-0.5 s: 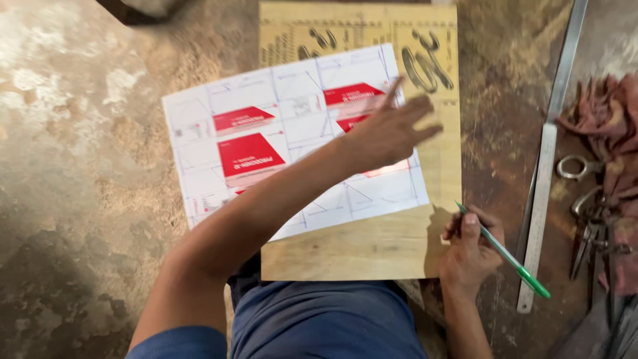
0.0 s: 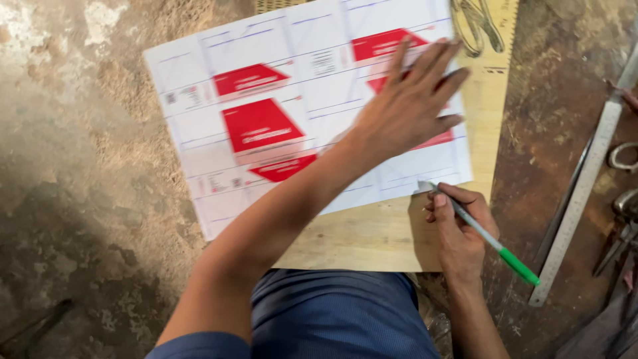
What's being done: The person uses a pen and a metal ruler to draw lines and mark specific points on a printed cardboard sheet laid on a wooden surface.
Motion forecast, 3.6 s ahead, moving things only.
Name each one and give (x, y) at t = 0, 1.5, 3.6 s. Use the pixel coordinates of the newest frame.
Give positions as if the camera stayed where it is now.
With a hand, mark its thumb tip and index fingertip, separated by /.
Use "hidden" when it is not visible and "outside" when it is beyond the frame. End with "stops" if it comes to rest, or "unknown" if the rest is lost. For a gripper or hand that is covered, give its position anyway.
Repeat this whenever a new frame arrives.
white and red printed cardboard sheet: (312, 112) (328, 94) (328, 94)
pen with green cap: (485, 235) (455, 196) (454, 219)
left hand: (459, 122)/(460, 69) (488, 45)/(499, 23) unknown
right hand: (438, 198)/(441, 189) (400, 166)/(406, 161) (398, 193)/(403, 189)

